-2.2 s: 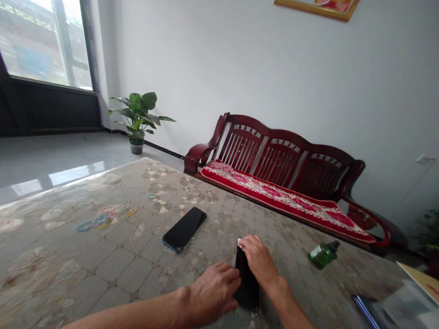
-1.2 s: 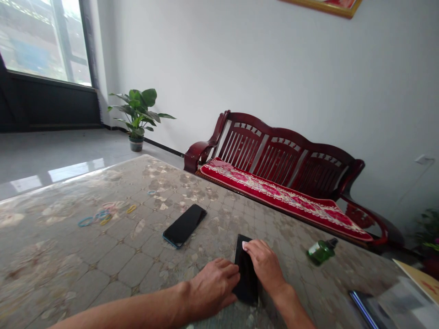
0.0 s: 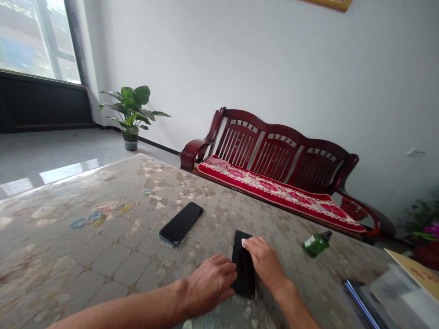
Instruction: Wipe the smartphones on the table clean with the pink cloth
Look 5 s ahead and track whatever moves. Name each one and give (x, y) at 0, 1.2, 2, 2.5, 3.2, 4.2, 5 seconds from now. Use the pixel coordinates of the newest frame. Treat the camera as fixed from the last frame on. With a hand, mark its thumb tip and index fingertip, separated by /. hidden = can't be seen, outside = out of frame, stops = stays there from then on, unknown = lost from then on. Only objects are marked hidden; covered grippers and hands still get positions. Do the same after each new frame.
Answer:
small pink cloth: (244, 242) (236, 238) (242, 258) (245, 258) (240, 260) (236, 260) (245, 250)
right hand: (251, 245)/(242, 250) (242, 241)/(234, 246) (247, 261)/(238, 262) (250, 261)/(241, 262) (244, 265)/(236, 265) (240, 265)/(233, 267) (249, 254)/(242, 256)

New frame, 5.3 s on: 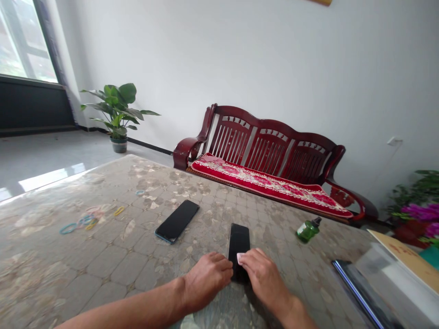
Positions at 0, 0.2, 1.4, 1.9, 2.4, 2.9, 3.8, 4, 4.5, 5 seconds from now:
small pink cloth: (240, 258) (240, 260) (232, 250) (233, 258) (238, 258) (244, 261) (245, 263) (248, 261) (249, 258) (249, 249)
left hand: (231, 278)/(227, 283) (232, 278)/(227, 284) (229, 282)/(224, 285) (229, 281)/(224, 285) (228, 273)/(225, 281) (228, 272)/(225, 278) (228, 243)/(250, 241) (224, 245)/(246, 235) (230, 260)/(226, 237) (227, 258)/(227, 242)
right hand: (246, 261)/(237, 263) (246, 265)/(236, 265) (236, 253)/(230, 255) (238, 262)/(230, 266) (243, 261)/(235, 264) (247, 261)/(242, 270) (249, 267)/(243, 271) (251, 264)/(245, 267) (252, 263)/(246, 267) (254, 254)/(246, 254)

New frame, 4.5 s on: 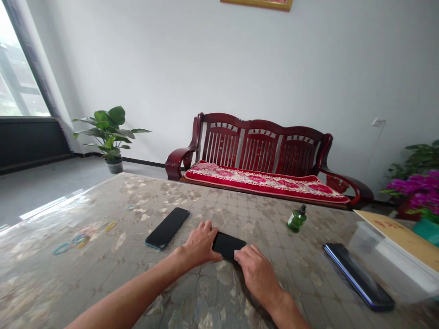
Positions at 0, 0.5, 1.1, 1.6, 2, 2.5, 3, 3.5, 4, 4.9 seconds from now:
small pink cloth: (237, 254) (237, 245) (236, 239) (237, 238) (239, 237) (241, 236) (242, 239) (239, 245) (238, 246) (245, 235)
right hand: (240, 258)/(234, 263) (242, 249)/(235, 251) (240, 242)/(233, 246) (239, 241)/(233, 245) (242, 237)/(236, 242) (244, 238)/(238, 242) (246, 241)/(239, 245) (244, 246)/(237, 252) (244, 248)/(237, 254) (249, 236)/(243, 240)

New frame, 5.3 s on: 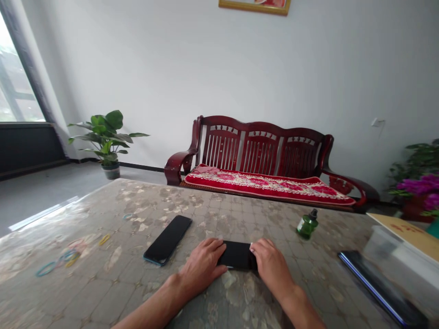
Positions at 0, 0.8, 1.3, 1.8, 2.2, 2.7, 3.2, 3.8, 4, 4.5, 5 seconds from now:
rose-gold smartphone with black screen: (234, 254) (233, 254) (234, 253) (236, 249) (234, 251) (237, 248) (236, 247) (236, 259) (244, 267) stops
small pink cloth: (252, 247) (239, 258) (237, 260) (256, 239) (244, 243) (261, 234) (263, 235) (248, 246) (248, 247) (246, 246) (241, 248)
left hand: (225, 268)/(228, 249) (224, 268)/(227, 250) (225, 267)/(228, 251) (228, 256)/(227, 253) (226, 256)/(221, 261) (225, 255)/(220, 258) (224, 249)/(225, 252) (225, 288)/(238, 250) (225, 300)/(240, 262) (232, 303)/(240, 273) (243, 304)/(246, 275)
right hand: (255, 248)/(249, 253) (247, 261)/(238, 268) (244, 261)/(237, 268) (260, 242)/(253, 245) (248, 251)/(237, 247) (264, 233)/(260, 236) (265, 233)/(261, 233) (248, 242)/(244, 242) (247, 242)/(244, 242) (246, 242)/(243, 244) (245, 251)/(238, 250)

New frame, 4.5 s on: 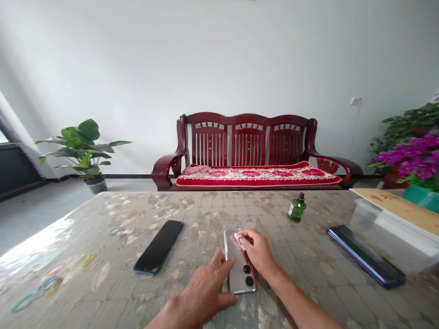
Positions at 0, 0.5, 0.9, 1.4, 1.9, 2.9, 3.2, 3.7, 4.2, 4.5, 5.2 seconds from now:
small pink cloth: (239, 239) (235, 242) (233, 245) (232, 245) (231, 246) (231, 240) (232, 235) (234, 237) (234, 239) stops
left hand: (230, 297)/(236, 267) (240, 297)/(241, 268) (240, 295)/(241, 272) (239, 291)/(242, 268) (239, 292)/(239, 271) (238, 294)/(236, 273) (237, 294)/(237, 272) (235, 290)/(239, 254) (233, 286)/(236, 253) (233, 283)/(236, 256) (236, 280)/(236, 260)
right hand: (239, 236)/(236, 238) (239, 245)/(232, 244) (237, 246)/(232, 252) (236, 245)/(228, 249) (235, 245)/(229, 252) (235, 239)/(229, 246) (237, 236)/(231, 241) (239, 237)/(232, 242) (240, 239)/(233, 245) stops

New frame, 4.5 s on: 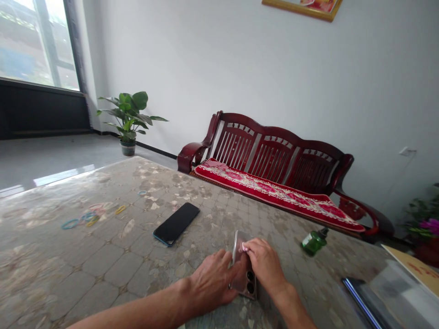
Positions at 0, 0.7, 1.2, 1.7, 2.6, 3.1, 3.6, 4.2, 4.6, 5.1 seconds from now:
small pink cloth: (245, 247) (245, 248) (248, 247) (248, 245) (249, 239) (247, 249) (245, 253) (239, 246) (237, 242) (239, 233)
left hand: (235, 287)/(244, 262) (240, 285)/(243, 266) (238, 287)/(242, 265) (238, 287)/(241, 265) (237, 289)/(239, 270) (237, 286)/(243, 265) (240, 286)/(243, 272) (239, 290)/(237, 279) stops
right hand: (250, 248)/(241, 252) (250, 248)/(242, 252) (254, 248)/(246, 252) (253, 246)/(246, 249) (254, 241)/(246, 245) (253, 251)/(246, 256) (251, 253)/(243, 259) (245, 245)/(237, 250) (242, 243)/(234, 246) (244, 232)/(238, 236)

